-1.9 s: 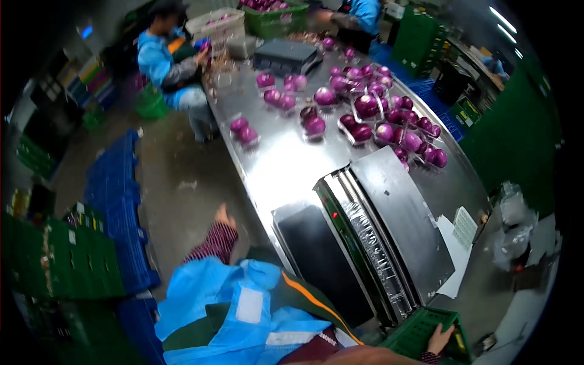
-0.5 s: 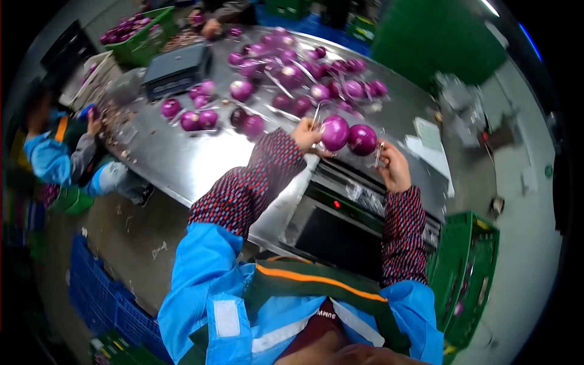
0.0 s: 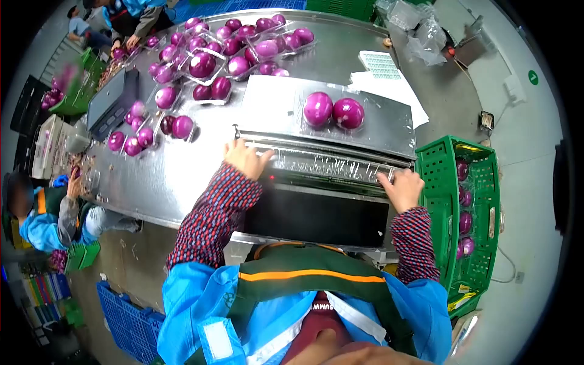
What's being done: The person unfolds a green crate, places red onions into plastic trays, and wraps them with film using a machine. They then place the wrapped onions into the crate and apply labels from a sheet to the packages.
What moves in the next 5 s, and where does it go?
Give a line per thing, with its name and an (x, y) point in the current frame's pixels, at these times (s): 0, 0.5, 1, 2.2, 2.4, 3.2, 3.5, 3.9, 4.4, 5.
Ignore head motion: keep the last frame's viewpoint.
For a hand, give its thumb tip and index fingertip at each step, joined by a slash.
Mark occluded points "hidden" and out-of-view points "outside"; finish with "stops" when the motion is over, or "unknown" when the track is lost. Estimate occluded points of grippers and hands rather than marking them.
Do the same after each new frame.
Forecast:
clear tray of two red onions: (333, 111) (333, 111) (329, 113) (302, 242) (302, 256) (480, 264) (456, 274) hidden hidden hidden
clear plastic wrapping film: (328, 166) (330, 200) (333, 136) (330, 169) stops
left hand: (271, 153)/(254, 153) (218, 155)/(217, 178) (305, 88)/(315, 96) (241, 222)/(247, 231) (268, 236)/(277, 242) (410, 244)/(421, 233) (360, 195)/(366, 187) (175, 163)/(162, 159) (149, 106)/(138, 106) (161, 113)/(152, 113)
right hand: (386, 176)/(394, 182) (441, 210)/(442, 223) (352, 97)/(344, 97) (382, 239)/(376, 247) (336, 258)/(332, 262) (497, 270)/(490, 263) (465, 278)/(462, 287) (482, 245)/(477, 244) (323, 135)/(318, 131) (216, 163)/(216, 159)

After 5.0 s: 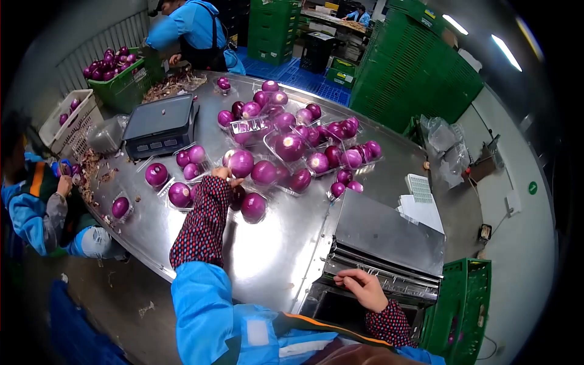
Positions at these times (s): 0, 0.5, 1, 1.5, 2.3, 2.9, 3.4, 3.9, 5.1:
clear tray of two red onions: (252, 168) (350, 199) (417, 251) (417, 251) (416, 250) (387, 323) (377, 339) (368, 350) hidden
clear plastic wrapping film: (388, 278) (388, 278) (388, 278) (384, 281) (391, 263) (381, 295) (385, 277) stops
left hand: (239, 181)/(229, 175) (320, 206)/(321, 173) (389, 261)/(387, 247) (367, 276)/(360, 278) (405, 227)/(403, 225) (361, 316)/(358, 310) (329, 318)/(330, 327) (348, 338)/(353, 335) (341, 283)/(336, 274)
right hand: (347, 280)/(342, 275) (382, 197)/(361, 197) (434, 261)/(431, 260) (434, 297)/(434, 303) (433, 234)/(422, 233) (412, 311)/(407, 306) (418, 332)/(415, 341) (402, 341)/(389, 344) (454, 276)/(445, 277)

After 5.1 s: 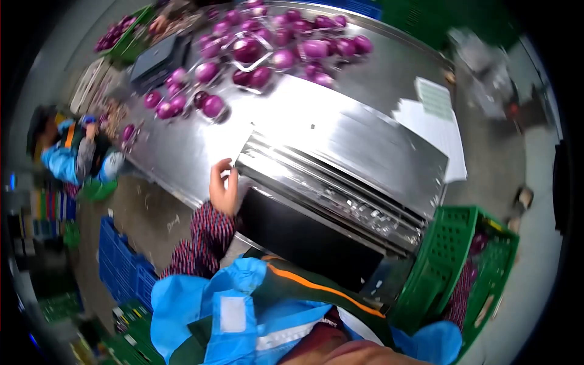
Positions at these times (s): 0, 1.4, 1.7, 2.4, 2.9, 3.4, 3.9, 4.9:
clear tray of two red onions, one dark: (209, 104) (228, 85) (350, 131) (372, 146) (372, 146) (365, 153) (312, 240) (315, 289)
clear plastic wrapping film: (338, 196) (338, 196) (338, 196) (338, 198) (383, 130) (361, 172) (345, 191) (345, 191)
left hand: (234, 172)/(230, 162) (182, 117)/(183, 90) (305, 128)/(310, 113) (274, 178)/(265, 183) (357, 71)/(365, 80) (336, 120)/(351, 127) (260, 207)/(264, 212) (292, 248)/(318, 241)
right hand: (461, 232)/(450, 229) (248, 89)/(247, 95) (380, 143)/(371, 143) (383, 237)/(379, 249) (441, 117)/(435, 118) (408, 152)/(391, 152) (354, 261)/(347, 255) (344, 331)/(347, 291)

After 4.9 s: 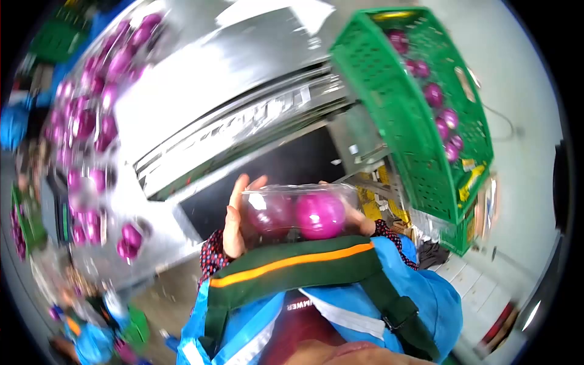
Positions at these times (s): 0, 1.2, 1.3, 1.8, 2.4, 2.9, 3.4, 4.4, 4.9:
clear tray of two red onions: (130, 242) (130, 242) (137, 235) (127, 243) (222, 65) (228, 62) (228, 62) (270, 178) (284, 212)
clear plastic wrapping film: (251, 123) (251, 123) (251, 123) (251, 123) (251, 123) (247, 122) (228, 46) (246, 138) (237, 126)
left hand: (225, 208)/(245, 177) (126, 266)/(118, 272) (133, 253)/(131, 253) (132, 268)/(123, 262) (172, 108)/(168, 94) (173, 174)/(173, 186) (167, 40)/(176, 41) (199, 199)/(208, 197) (203, 239)/(216, 246)
right hand: (363, 219)/(325, 184) (353, 14)/(344, 8) (167, 127)/(169, 114) (115, 233)/(121, 222) (255, 44)/(253, 44) (309, 102)/(319, 110) (246, 10)/(243, 9) (305, 160)/(293, 166) (340, 186)/(343, 205)

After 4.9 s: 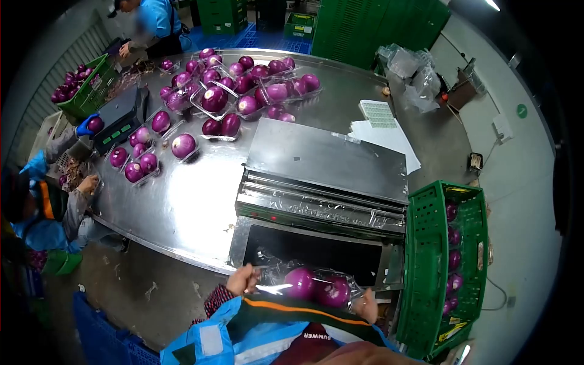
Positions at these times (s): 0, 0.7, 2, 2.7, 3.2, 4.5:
clear tray of two red onions: (317, 287) (364, 270) hidden hidden hidden hidden
clear tray of one large red onion: (183, 145) (183, 145) (183, 145) (170, 157) (314, 159) (337, 161)
left hand: (251, 265)/(257, 276) (348, 237)/(365, 240) (183, 168)/(174, 171) (167, 180)/(164, 174) (295, 146)/(298, 142) (289, 196)/(279, 200)
right hand: (370, 288)/(364, 303) (421, 300)/(403, 262) (458, 213)/(453, 214) (230, 171)/(229, 168) (352, 156)/(352, 160) (385, 220)/(395, 224)

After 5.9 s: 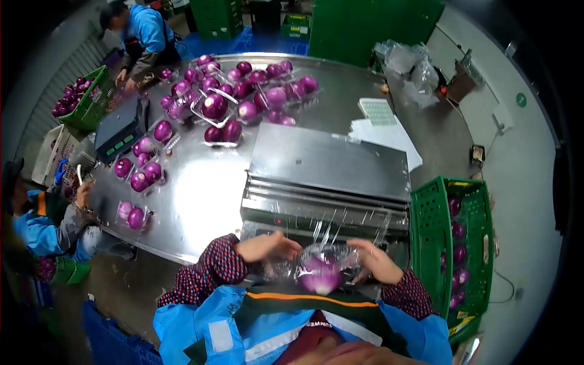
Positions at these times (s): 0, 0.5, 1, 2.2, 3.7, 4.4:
clear tray of one large red onion: (319, 272) (321, 254) (298, 306) hidden hidden hidden
clear tray of two red onions: (131, 215) (131, 215) (131, 215) (131, 215) (298, 154) (353, 170)
clear plastic wrapping film: (328, 235) (327, 211) (327, 211) (327, 211) (327, 211) (334, 215)
left hand: (281, 232)/(298, 247) (272, 227)/(275, 234) (279, 291)/(283, 286) (171, 233)/(160, 230) (265, 158)/(266, 149) (295, 202)/(283, 208)
right hand: (360, 257)/(351, 243) (373, 259)/(367, 270) (331, 294)/(321, 290) (473, 280)/(473, 280) (334, 138)/(324, 141) (385, 215)/(387, 223)

